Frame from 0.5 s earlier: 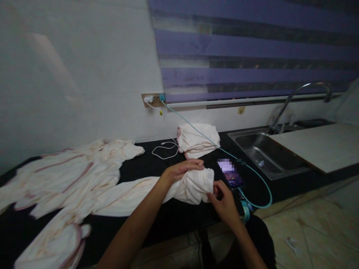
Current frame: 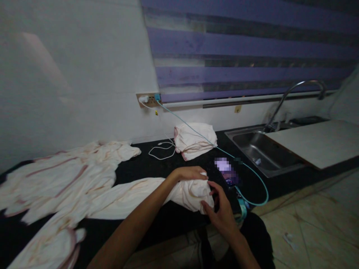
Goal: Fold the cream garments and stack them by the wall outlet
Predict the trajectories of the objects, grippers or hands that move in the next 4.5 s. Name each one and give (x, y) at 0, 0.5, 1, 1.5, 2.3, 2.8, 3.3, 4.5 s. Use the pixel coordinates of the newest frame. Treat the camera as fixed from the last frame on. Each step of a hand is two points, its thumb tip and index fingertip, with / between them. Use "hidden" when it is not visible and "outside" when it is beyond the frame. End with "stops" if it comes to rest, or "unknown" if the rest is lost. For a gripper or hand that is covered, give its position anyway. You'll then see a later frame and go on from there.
cream pajama pants: (130, 197) (123, 194) (139, 197) (139, 194) (142, 194) (139, 194) (133, 198) (132, 202)
left hand: (211, 182)/(204, 184) (207, 149)/(207, 150) (211, 175)/(214, 169) (205, 166)/(206, 158) (215, 169)/(214, 160) (190, 177)/(188, 169) (178, 170)/(177, 169) (167, 186)/(166, 176)
right hand: (207, 201)/(210, 185) (219, 212)/(209, 207) (209, 202)/(203, 193) (213, 217)/(208, 196) (205, 193)/(203, 182) (202, 195)/(203, 182) (203, 196)/(205, 183) (197, 169)/(203, 160)

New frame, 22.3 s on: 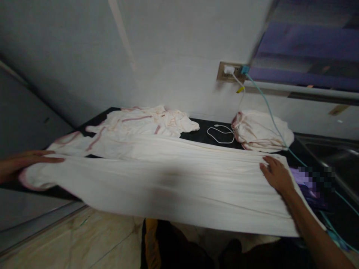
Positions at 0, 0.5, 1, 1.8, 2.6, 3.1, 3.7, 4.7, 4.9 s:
cream pajama pants: (157, 179) (160, 179) (162, 173) (182, 173) (200, 187) (205, 186) (190, 184) (186, 188) (182, 186)
right hand: (262, 165)/(263, 158) (262, 165)/(263, 158) (271, 155)/(269, 155) (294, 164)/(291, 163) (337, 231)/(315, 217) (328, 228)/(313, 216) (315, 228)/(307, 218) (292, 200)/(285, 198) (268, 186)/(264, 187)

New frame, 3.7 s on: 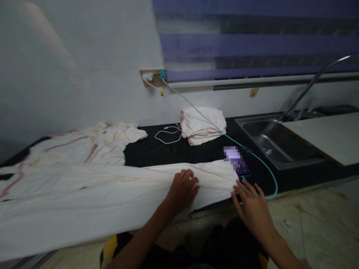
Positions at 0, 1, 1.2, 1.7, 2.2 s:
cream pajama pants: (112, 198) (105, 204) (105, 203) (104, 205) (102, 205)
left hand: (196, 187)/(198, 183) (200, 209)/(201, 203) (198, 210)/(197, 205) (182, 207)/(176, 208) (172, 211)/(164, 213)
right hand: (235, 195)/(232, 189) (206, 180)/(202, 180) (198, 173)/(196, 176) (202, 172)/(199, 163) (203, 172)/(201, 164)

